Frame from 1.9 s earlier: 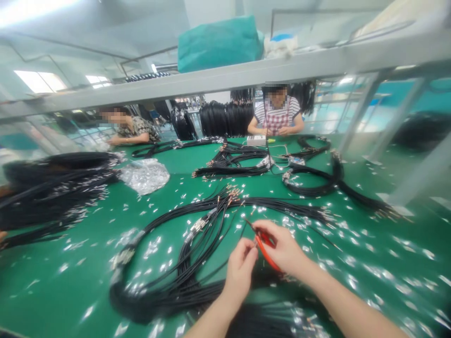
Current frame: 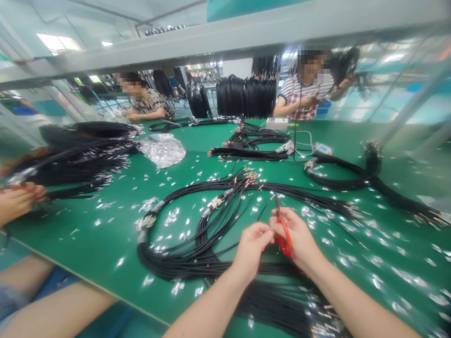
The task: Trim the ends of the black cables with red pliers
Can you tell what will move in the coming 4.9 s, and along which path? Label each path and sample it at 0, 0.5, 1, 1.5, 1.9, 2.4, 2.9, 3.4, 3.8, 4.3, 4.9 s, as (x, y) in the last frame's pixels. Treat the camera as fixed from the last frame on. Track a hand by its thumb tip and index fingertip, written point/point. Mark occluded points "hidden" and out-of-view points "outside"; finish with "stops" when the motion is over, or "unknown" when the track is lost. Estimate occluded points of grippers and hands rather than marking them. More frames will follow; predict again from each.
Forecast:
red-handled cutters: (283, 231) (282, 241) (284, 244) (297, 230) (291, 233) (293, 233) (294, 233) (280, 248) (281, 242) (285, 242) (299, 248)
thin black cable: (270, 230) (258, 221) (261, 223) (260, 220) (268, 228) (268, 228) (269, 228) (262, 230) (263, 226) (268, 226) (260, 223)
left hand: (274, 231)/(273, 236) (261, 219)/(260, 226) (264, 223)/(263, 229) (260, 219)/(260, 225) (271, 229)/(269, 235) (270, 230)/(267, 233) (267, 228)/(270, 234) (262, 227)/(262, 227) (263, 225)/(265, 229) (269, 229)/(268, 231) (262, 227)/(256, 229)
right hand: (271, 222)/(274, 213) (272, 238)/(271, 228) (273, 237)/(267, 226) (277, 224)/(277, 217) (272, 223)/(274, 216) (275, 222)/(277, 214) (275, 222)/(278, 217) (259, 238)/(269, 228) (263, 232)/(272, 224) (267, 230)/(275, 223) (277, 241)/(276, 242)

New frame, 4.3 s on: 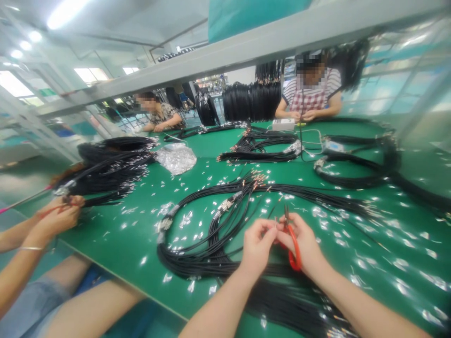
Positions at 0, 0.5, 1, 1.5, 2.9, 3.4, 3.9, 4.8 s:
red-handled cutters: (292, 241) (307, 247) (304, 254) (345, 246) (297, 228) (295, 227) (290, 228) (293, 244)
thin black cable: (275, 226) (267, 223) (268, 229) (242, 204) hidden hidden hidden hidden
thin black cable: hidden hidden hidden hidden (286, 232) (281, 226) (281, 229) (270, 219)
left hand: (276, 229)/(276, 231) (269, 227)/(263, 229) (272, 235)/(266, 235) (244, 208)/(241, 210) (290, 237)/(289, 244) (286, 228)/(282, 230) (284, 228)/(282, 233) (271, 220)/(270, 228)
right hand: (274, 229)/(283, 223) (285, 240)/(284, 242) (287, 246)/(286, 258) (323, 247)/(322, 239) (286, 226)/(285, 217) (284, 220)/(287, 209) (282, 220)/(284, 211) (278, 243)/(277, 227)

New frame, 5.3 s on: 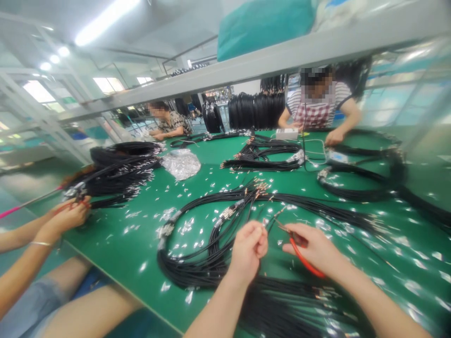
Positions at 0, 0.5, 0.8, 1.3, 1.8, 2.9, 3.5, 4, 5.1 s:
red-handled cutters: (299, 251) (310, 248) (310, 252) (305, 252) (304, 245) (296, 261) (307, 262) (300, 267) (376, 283)
thin black cable: (264, 225) (286, 242) (290, 247) (282, 243) (295, 256) (273, 235) (269, 230) (267, 229) hidden
left hand: (265, 228)/(265, 236) (284, 242)/(285, 250) (291, 251)/(286, 261) (285, 245)/(282, 251) (293, 254)/(292, 258) (274, 232)/(273, 235) (270, 229)/(270, 236) (269, 232)/(269, 239) (325, 291)/(322, 292)
right hand: (284, 246)/(282, 234) (287, 238)/(288, 229) (289, 246)/(293, 240) (285, 239)/(289, 233) (287, 234)/(291, 231) (274, 246)/(281, 238) (279, 251)/(284, 256) (277, 246)/(281, 264) (359, 278)/(352, 260)

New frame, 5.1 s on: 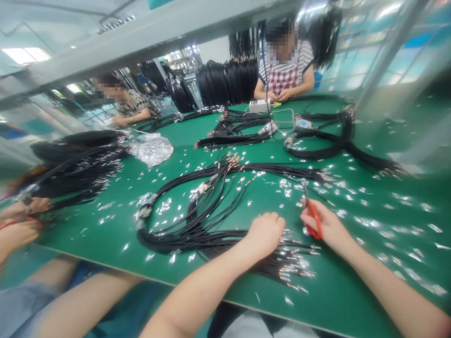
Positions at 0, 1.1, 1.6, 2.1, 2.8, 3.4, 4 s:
red-handled cutters: (313, 214) (255, 192) (254, 196) (254, 197) (254, 209) (260, 210) (262, 196)
thin black cable: hidden (242, 196) (244, 198) (242, 195) (234, 193) (240, 196) (241, 196)
left hand: (280, 229)/(279, 230) (243, 197)/(244, 204) (246, 199)/(245, 204) (240, 196)/(242, 203) (233, 192)/(235, 200) (239, 197)/(238, 203) (240, 196)/(240, 204)
right hand: (301, 213)/(300, 203) (244, 191)/(245, 184) (244, 191)/(250, 184) (245, 193)/(248, 187) (243, 208)/(243, 201) (247, 210)/(247, 207) (244, 191)/(249, 187)

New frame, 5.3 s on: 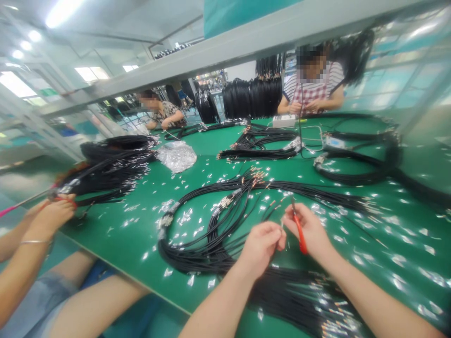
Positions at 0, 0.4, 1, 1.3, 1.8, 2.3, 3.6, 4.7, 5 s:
red-handled cutters: (300, 230) (290, 241) (291, 244) (292, 241) (297, 246) (298, 249) (352, 254) (308, 228) (309, 217)
thin black cable: (281, 226) (270, 219) (270, 220) (271, 221) (265, 216) (264, 215) hidden hidden hidden
thin black cable: hidden hidden hidden hidden hidden hidden hidden (292, 241) (287, 225)
left hand: (282, 230)/(282, 236) (273, 223)/(271, 226) (270, 218)/(270, 217) (271, 220)/(271, 224) (266, 216)/(265, 222) (263, 217)/(264, 222) (290, 223)/(291, 207) (299, 245)/(295, 252) (291, 230)/(288, 230)
right hand: (283, 218)/(288, 214) (269, 231)/(275, 223) (271, 234)/(274, 226) (272, 231)/(277, 224) (273, 236)/(285, 247) (274, 237)/(285, 255) (337, 253)/(329, 233) (290, 234)/(287, 217) (291, 217)/(292, 203)

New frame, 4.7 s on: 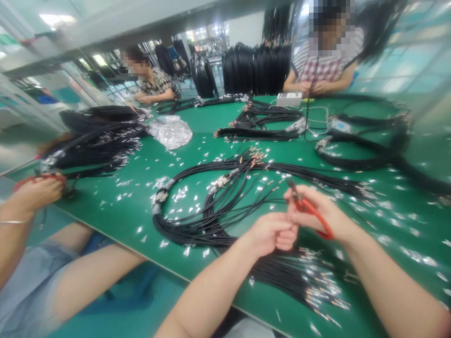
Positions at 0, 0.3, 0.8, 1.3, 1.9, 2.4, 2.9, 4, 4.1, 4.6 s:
red-handled cutters: (309, 208) (309, 198) (304, 216) (304, 211) (297, 214) (300, 210) (298, 226) (307, 215) stops
thin black cable: (290, 220) (286, 205) (282, 207) (283, 205) (282, 208) (281, 205) (277, 201) (283, 205) (284, 206) (288, 211)
left hand: (297, 223)/(292, 229) (290, 210)/(286, 210) (289, 212)/(283, 213) (288, 210)/(282, 211) (288, 211)/(282, 212) (284, 206)/(283, 212) (278, 201)/(275, 207) (286, 208)/(282, 208) (287, 210)/(282, 207) (292, 216)/(288, 221)
right hand: (289, 213)/(287, 197) (290, 197)/(293, 183) (286, 203)/(291, 196) (287, 200)/(293, 192) (283, 203)/(291, 201) (286, 200)/(291, 196) (284, 213)/(284, 208) (285, 203)/(288, 196) (286, 204)/(289, 198) (290, 210)/(292, 203)

